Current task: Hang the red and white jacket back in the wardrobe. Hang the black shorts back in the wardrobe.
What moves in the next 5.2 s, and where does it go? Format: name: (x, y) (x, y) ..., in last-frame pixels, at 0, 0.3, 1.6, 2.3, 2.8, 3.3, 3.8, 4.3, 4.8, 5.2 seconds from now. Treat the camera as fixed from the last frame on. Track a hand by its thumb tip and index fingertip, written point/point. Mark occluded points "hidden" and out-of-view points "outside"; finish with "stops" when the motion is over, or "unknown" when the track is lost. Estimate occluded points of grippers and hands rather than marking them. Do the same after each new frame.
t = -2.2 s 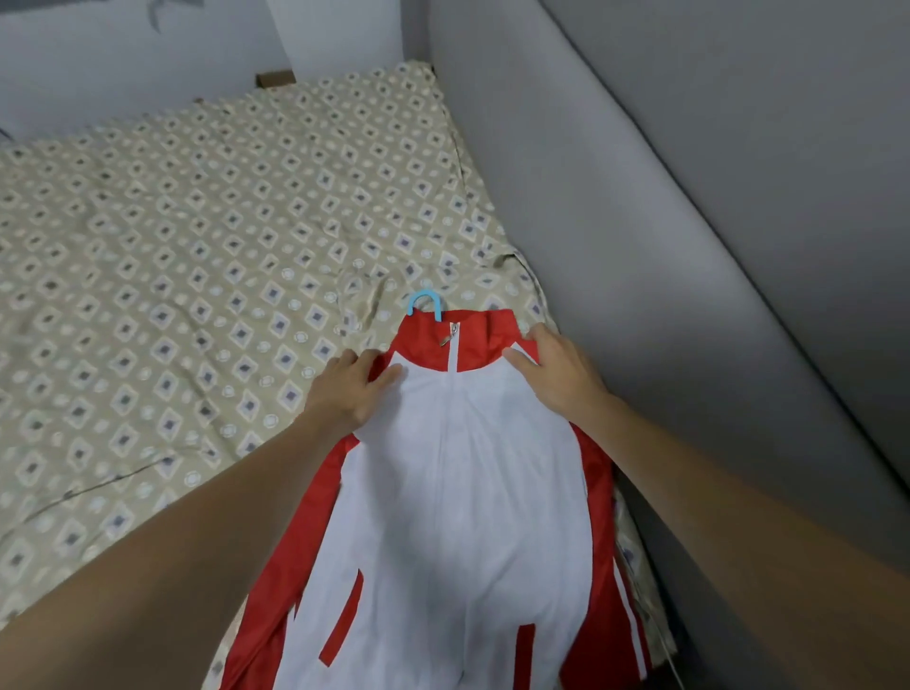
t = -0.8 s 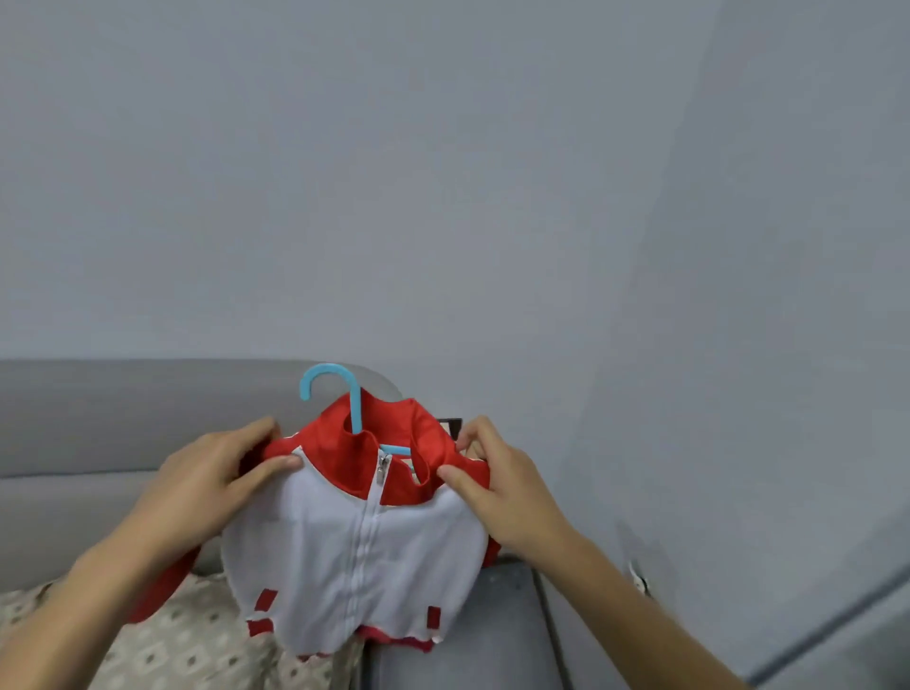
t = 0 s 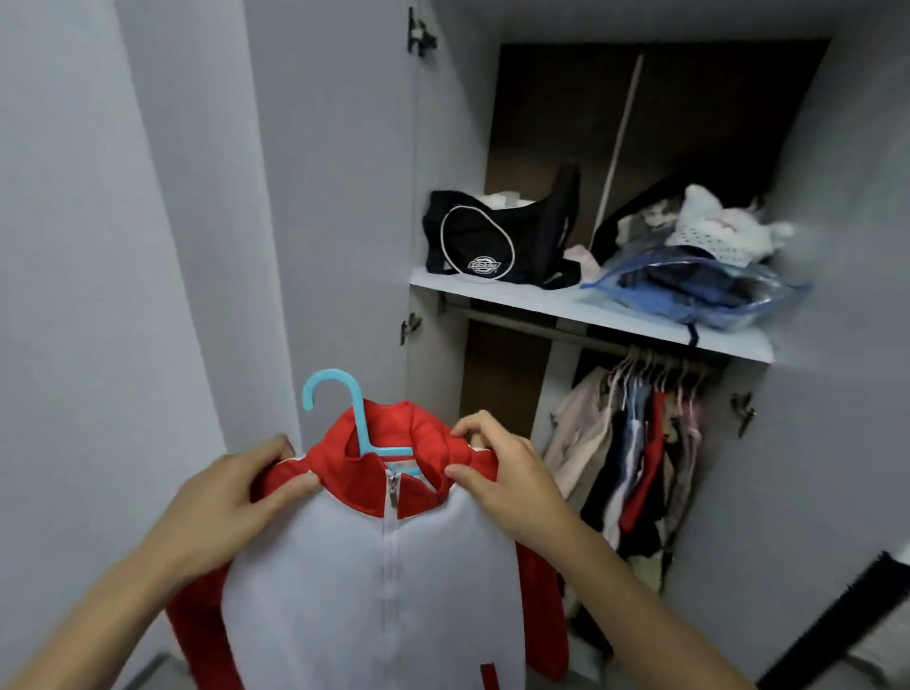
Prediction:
red and white jacket on hanger: (381, 583) (459, 564) (542, 503) (575, 482) (575, 486) (576, 488) (571, 467) (561, 449) stops
left hand: (315, 476)/(289, 477) (426, 410)/(403, 426) (553, 373)/(553, 377) (603, 361)/(591, 361) (610, 359)/(598, 367) (613, 362)/(599, 369) (592, 377)/(586, 366) (636, 496)/(654, 469) outside unknown
right hand: (445, 466)/(453, 439) (530, 451)/(538, 432) (586, 407)/(590, 409) (604, 392)/(606, 393) (604, 389)/(608, 391) (605, 400)/(623, 394) (606, 414)/(634, 404) (657, 527)/(688, 522) outside unknown

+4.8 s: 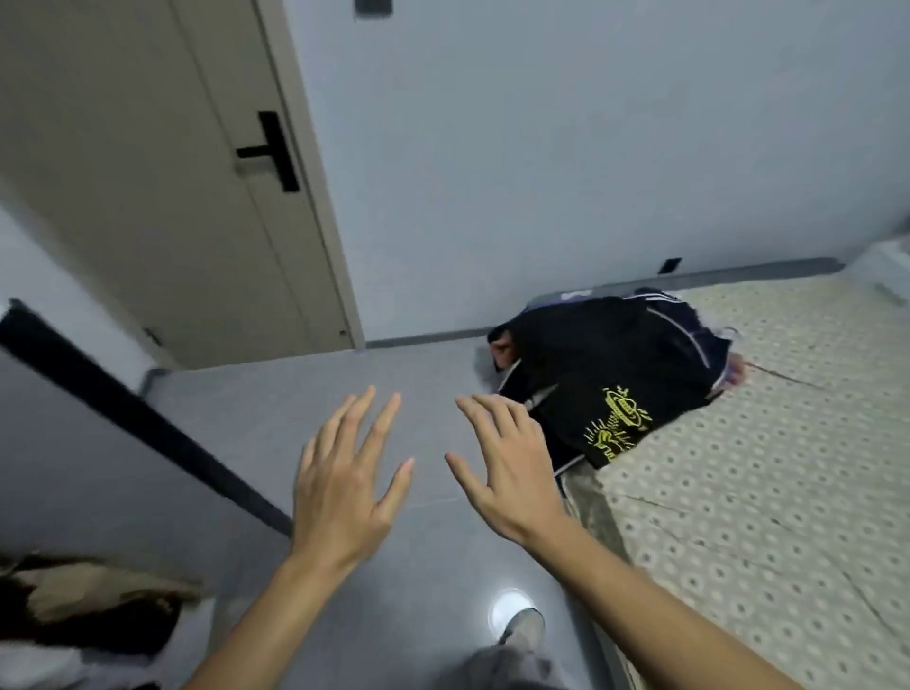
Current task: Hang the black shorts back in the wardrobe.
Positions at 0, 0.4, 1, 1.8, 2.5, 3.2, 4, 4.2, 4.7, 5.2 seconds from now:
black shorts with yellow print on hanger: (604, 377) (604, 377) (604, 377) (618, 368) (669, 317) (860, 365) outside outside outside outside
left hand: (408, 459)/(391, 398) (617, 358)/(609, 317) (669, 275)/(664, 260) (650, 315)/(649, 305) (701, 274)/(703, 269) outside outside outside unknown
right hand: (450, 447)/(463, 401) (681, 380)/(700, 351) (748, 312)/(764, 310) (694, 365)/(710, 372) (774, 338)/(774, 337) outside outside outside unknown

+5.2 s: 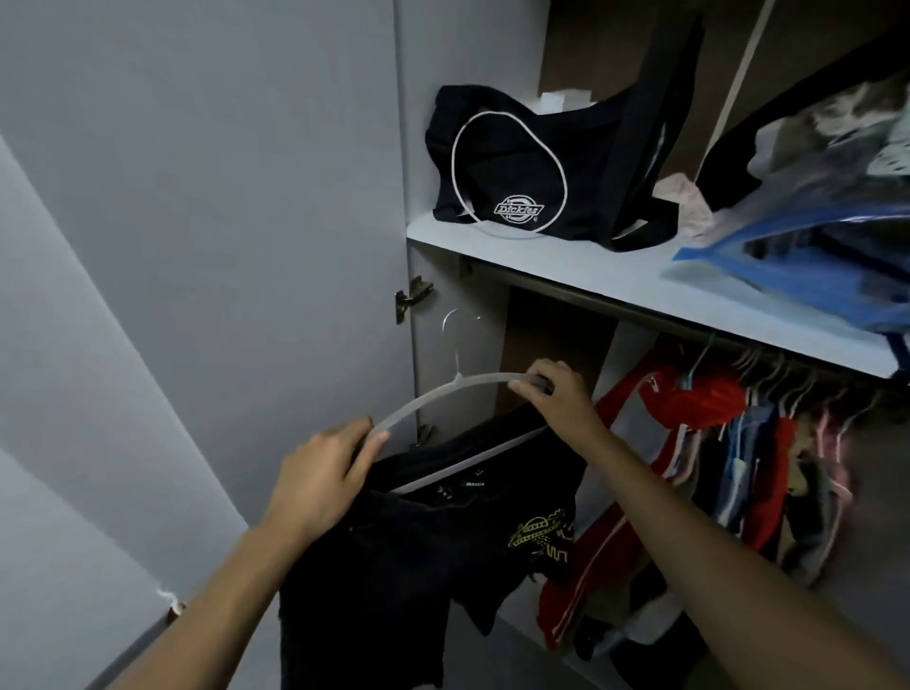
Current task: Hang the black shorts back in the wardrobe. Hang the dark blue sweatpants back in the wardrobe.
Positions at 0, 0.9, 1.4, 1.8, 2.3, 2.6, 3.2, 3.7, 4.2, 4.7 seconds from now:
black shorts with yellow print on hanger: (427, 548) (434, 461) (436, 437) (439, 434) (447, 437) (463, 412) (460, 403) stops
left hand: (384, 433)/(357, 455) (452, 347)/(435, 365) (460, 321)/(447, 338) (457, 323)/(447, 339) (461, 341)/(452, 326) (450, 353)/(437, 332) (292, 476)/(249, 448) unknown
right hand: (511, 383)/(528, 395) (483, 323)/(491, 296) (477, 311)/(484, 286) (471, 312)/(476, 290) (478, 319)/(477, 294) (472, 334)/(470, 311) (313, 475)/(286, 426) outside unknown

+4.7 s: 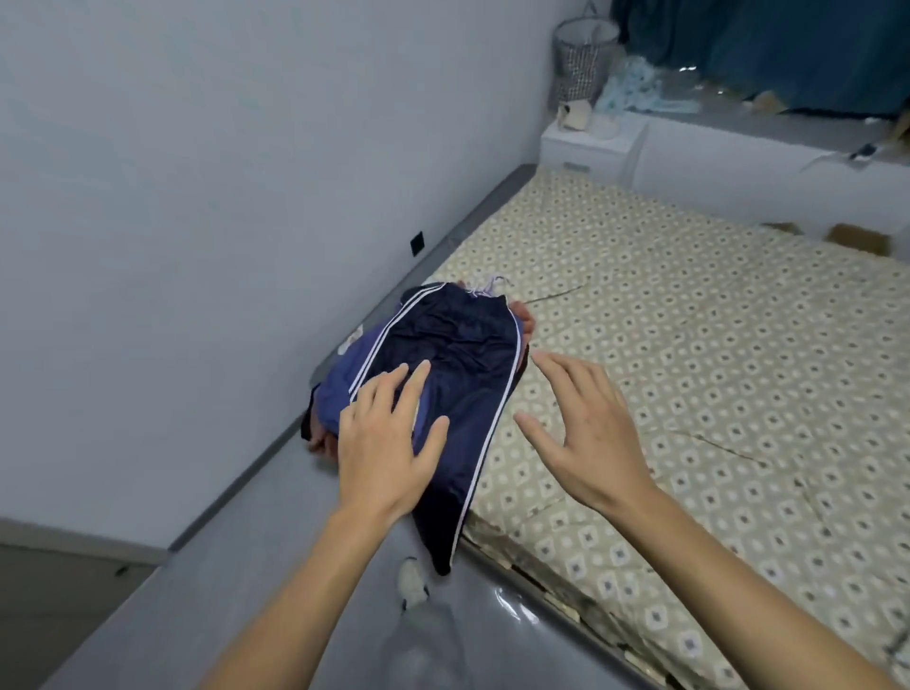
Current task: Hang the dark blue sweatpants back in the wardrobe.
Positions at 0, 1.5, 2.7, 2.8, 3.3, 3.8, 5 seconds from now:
navy white-striped sweatpants on hanger: (448, 384) (444, 360) (465, 264) (474, 249) (529, 256) (579, 612) hidden
left hand: (439, 415)/(420, 366) (443, 296)/(437, 287) (455, 198)/(450, 198) (467, 176)/(460, 175) (570, 139)/(574, 144) (776, 505)/(769, 479) unknown
right hand: (522, 409)/(536, 354) (490, 314)/(509, 306) (549, 222)/(555, 229) (566, 211)/(576, 217) (662, 234)/(681, 257) outside unknown

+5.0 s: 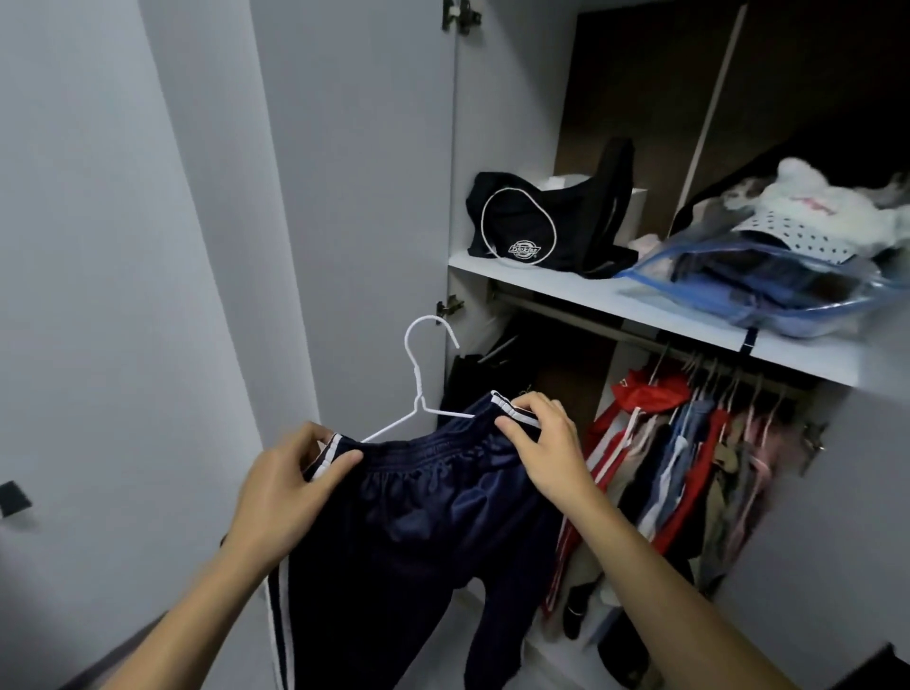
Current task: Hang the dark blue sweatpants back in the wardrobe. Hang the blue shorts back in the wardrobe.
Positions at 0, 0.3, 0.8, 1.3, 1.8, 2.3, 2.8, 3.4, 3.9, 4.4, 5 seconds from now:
navy white-striped sweatpants on hanger: (412, 562) (435, 486) (443, 416) (472, 395) (487, 388) (488, 388) (488, 375) (474, 332) (474, 332) hidden hidden
left hand: (359, 450)/(333, 453) (392, 408)/(369, 415) (430, 365)/(422, 370) (468, 346)/(460, 351) (490, 333)/(482, 339) (486, 339)/(478, 345) (479, 346)/(472, 333) (423, 348)/(411, 331) (188, 500)/(131, 478) unknown
right hand: (499, 415)/(506, 414) (497, 386)/(504, 387) (485, 357)/(486, 342) (495, 349)/(499, 323) (505, 340)/(512, 313) (503, 347)/(506, 318) (499, 346)/(503, 328) (446, 352)/(447, 328) (252, 469)/(226, 432) outside unknown

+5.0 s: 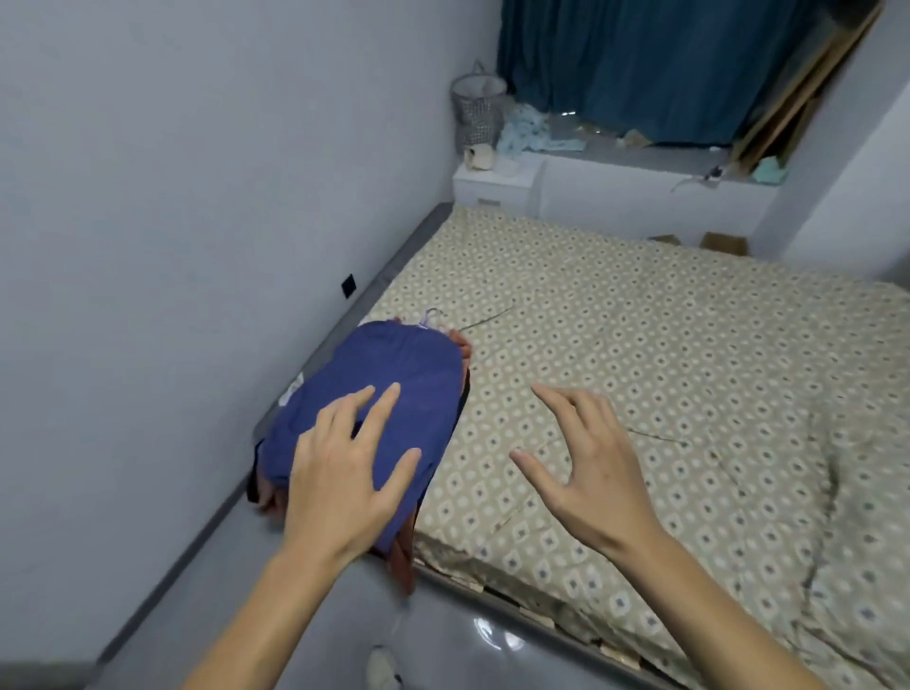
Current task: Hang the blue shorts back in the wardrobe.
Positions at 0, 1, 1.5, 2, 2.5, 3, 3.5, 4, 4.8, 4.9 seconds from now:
blue shorts on hanger: (384, 413) (384, 413) (384, 413) (389, 404) (378, 374) (383, 297) (446, 281) (613, 609) outside hidden
left hand: (411, 449)/(393, 390) (330, 293)/(328, 279) (371, 316)/(369, 307) (385, 339)/(385, 328) (371, 297)/(366, 309) (368, 218)/(358, 229) (442, 165)/(439, 182) (725, 495)/(655, 437) unknown
right hand: (518, 447)/(535, 386) (398, 307)/(417, 287) (413, 325)/(429, 315) (427, 334)/(441, 334) (428, 301)/(433, 310) (442, 231)/(451, 237) (537, 260)/(538, 265) outside unknown

